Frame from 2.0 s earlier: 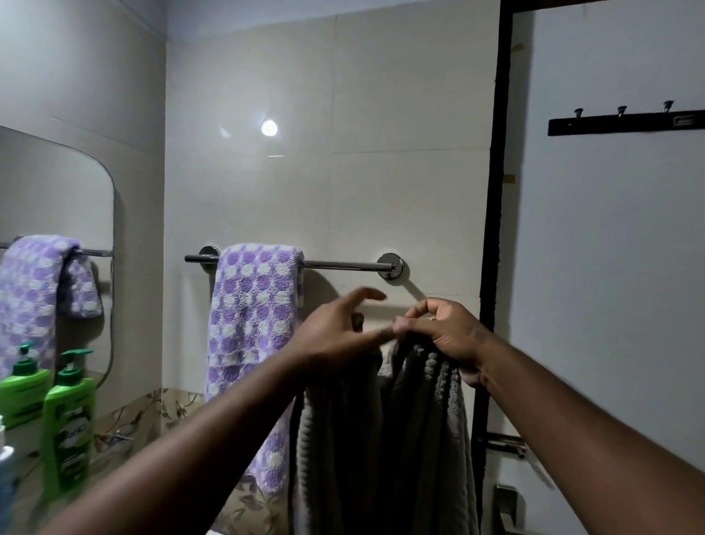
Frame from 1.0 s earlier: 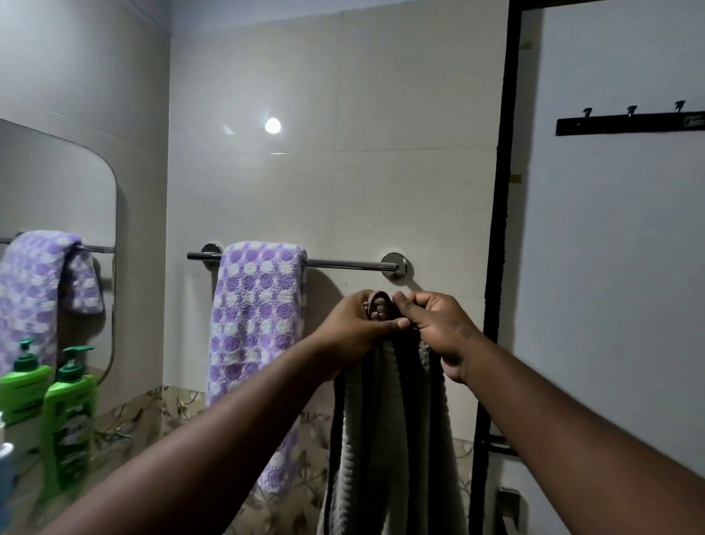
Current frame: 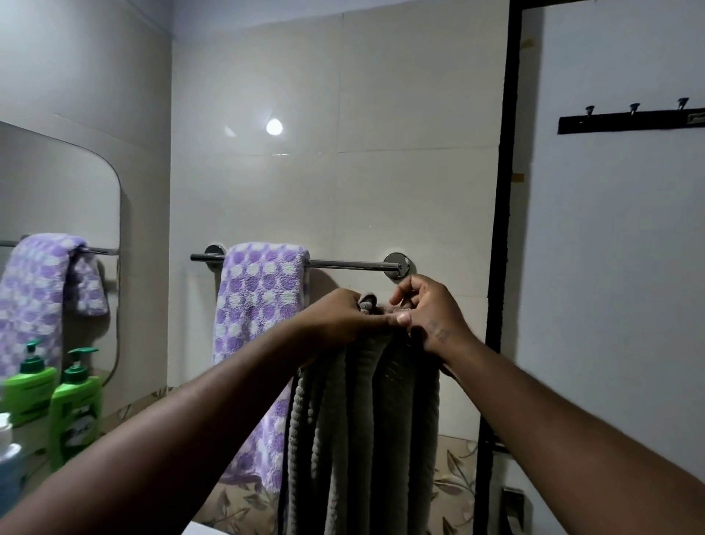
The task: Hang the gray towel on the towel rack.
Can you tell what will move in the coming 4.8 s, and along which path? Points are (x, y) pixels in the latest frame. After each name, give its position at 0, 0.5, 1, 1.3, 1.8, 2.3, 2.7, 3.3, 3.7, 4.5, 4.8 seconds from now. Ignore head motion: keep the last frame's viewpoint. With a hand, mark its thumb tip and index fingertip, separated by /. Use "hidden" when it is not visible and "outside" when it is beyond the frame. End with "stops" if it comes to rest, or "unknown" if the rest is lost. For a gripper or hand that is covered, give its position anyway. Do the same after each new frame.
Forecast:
gray ribbed towel: (361, 430) (328, 410) (338, 425) (352, 418) (362, 412) (360, 415) (368, 418) (379, 430) (331, 413) (328, 409) (332, 418)
left hand: (408, 320)/(387, 330) (354, 283)/(357, 284) (378, 305)/(362, 306) (375, 300)/(367, 295) (347, 283)/(342, 274) (377, 293)/(375, 298) (389, 313)/(388, 303) (406, 336)/(400, 324) (362, 296)/(350, 302) (329, 282)/(315, 291) (332, 293)/(316, 304)
right hand: (381, 308)/(393, 304) (371, 333)/(361, 328) (382, 329)/(385, 323) (390, 327)/(384, 324) (392, 340)/(389, 336) (395, 320)/(396, 316) (390, 313)/(396, 302) (392, 302)/(394, 300) (404, 325)/(408, 321) (419, 367)/(434, 390) (415, 329)/(419, 331)

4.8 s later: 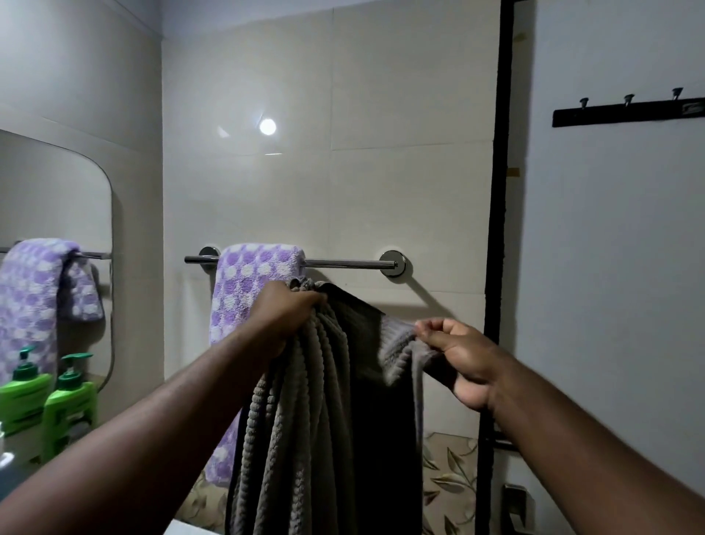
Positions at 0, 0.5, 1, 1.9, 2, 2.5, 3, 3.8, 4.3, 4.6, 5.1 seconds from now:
gray ribbed towel: (328, 419) (365, 428) (386, 428) (376, 443) (378, 443) (391, 446) (388, 450) (404, 443) (397, 428) (391, 433) (397, 428)
left hand: (327, 293)/(311, 304) (368, 297)/(379, 309) (364, 309)/(379, 301) (371, 309)/(377, 299) (371, 313)/(375, 298) (383, 319)/(367, 309) (374, 330)/(383, 311) (408, 342)/(414, 343) (389, 330)/(396, 345) (401, 324)/(400, 329) (372, 345)/(365, 330)
right hand: (411, 328)/(416, 329) (359, 322)/(367, 315) (398, 316)/(409, 301) (381, 310)/(393, 303) (385, 312)/(393, 302) (382, 310)/(381, 305) (385, 322)/(383, 306) (383, 305)/(400, 316) (395, 283)/(404, 310) (376, 313)/(384, 307) (399, 311)/(388, 307)

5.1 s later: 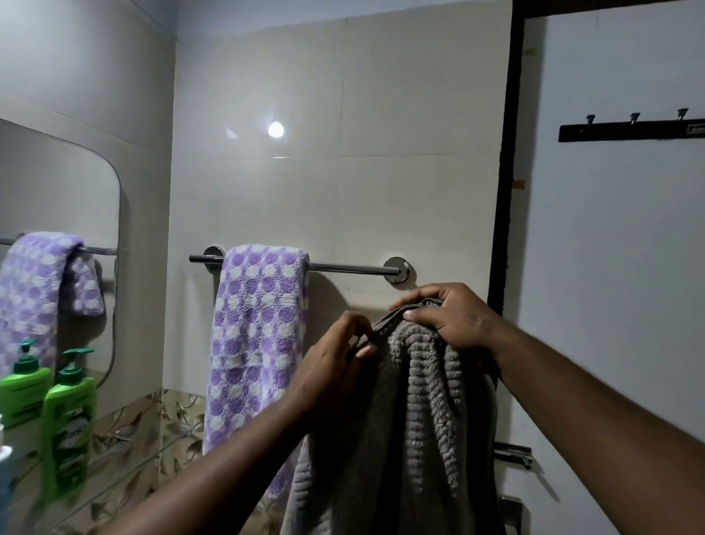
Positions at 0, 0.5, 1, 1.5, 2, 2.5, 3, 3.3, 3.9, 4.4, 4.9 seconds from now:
gray ribbed towel: (399, 436) (397, 443) (388, 443) (393, 435) (401, 428) (424, 419) (403, 447) (390, 446) (389, 447) (398, 435) (427, 408)
left hand: (376, 351)/(369, 336) (383, 338)/(378, 333) (381, 351)/(381, 341) (360, 353)/(354, 346) (373, 358)/(365, 328) (336, 374)/(307, 376) (397, 328)/(386, 315) (402, 327)/(396, 344) (383, 335)/(373, 319) (387, 321)/(379, 298) (389, 408)/(388, 369)
right hand: (404, 318)/(394, 314) (390, 338)/(389, 334) (372, 352)/(380, 322) (404, 336)/(399, 320) (419, 330)/(414, 317) (450, 315)/(454, 307) (390, 294)/(398, 300) (393, 311)/(399, 307) (377, 335)/(381, 328) (417, 300)/(425, 289) (431, 251)/(440, 239)

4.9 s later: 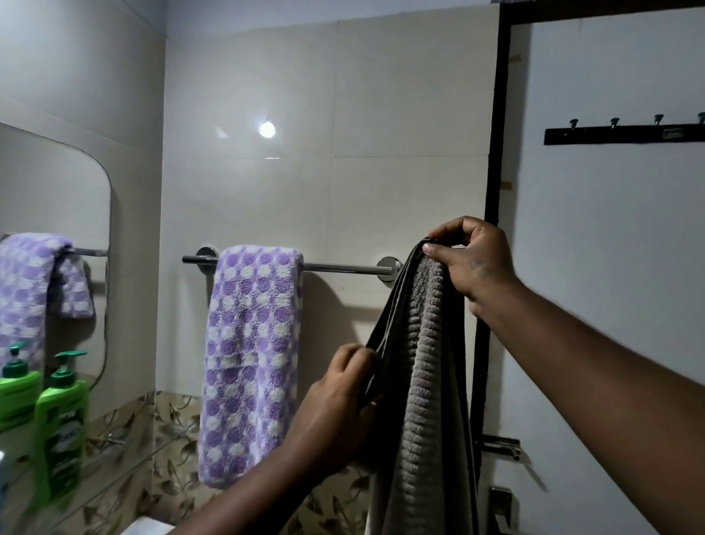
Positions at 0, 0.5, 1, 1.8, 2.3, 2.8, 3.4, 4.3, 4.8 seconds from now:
gray ribbed towel: (421, 403) (436, 391) (433, 389) (389, 389) (372, 386) (346, 417) (403, 406) (334, 344) (330, 330)
left hand: (385, 403)/(384, 365) (379, 417)/(384, 386) (373, 410)/(379, 382) (329, 421)/(329, 396) (271, 390)/(259, 403) (299, 283)/(307, 291) (407, 273)/(403, 227) (350, 183)/(350, 159) (343, 249)/(335, 264)
right hand: (423, 251)/(432, 239) (446, 239)/(457, 226) (444, 236)/(455, 225) (413, 230)/(424, 217) (429, 245)/(440, 230) (439, 310)/(441, 301) (402, 283)/(404, 263) (368, 216)/(384, 216) (337, 237)/(342, 235)

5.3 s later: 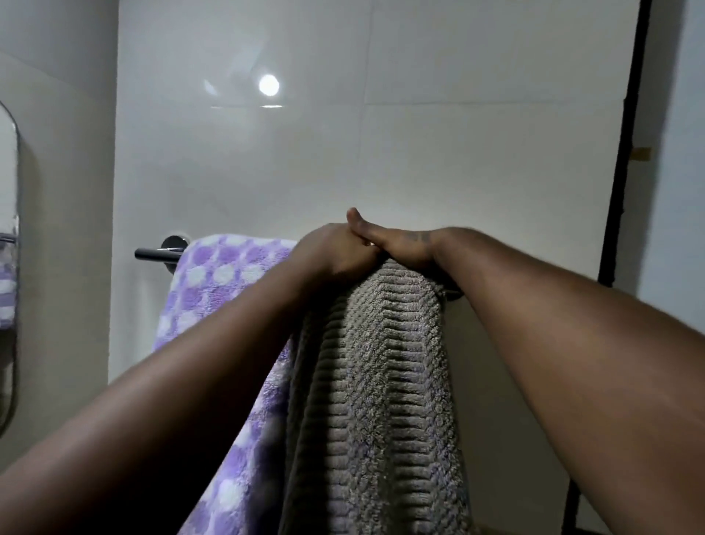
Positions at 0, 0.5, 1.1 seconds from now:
gray ribbed towel: (377, 397) (374, 435) (369, 442)
left hand: (386, 243)/(377, 251) (393, 288)/(367, 246) (354, 507)/(325, 464)
right hand: (343, 212)/(366, 243) (352, 224)/(380, 261) (377, 477)/(388, 441)

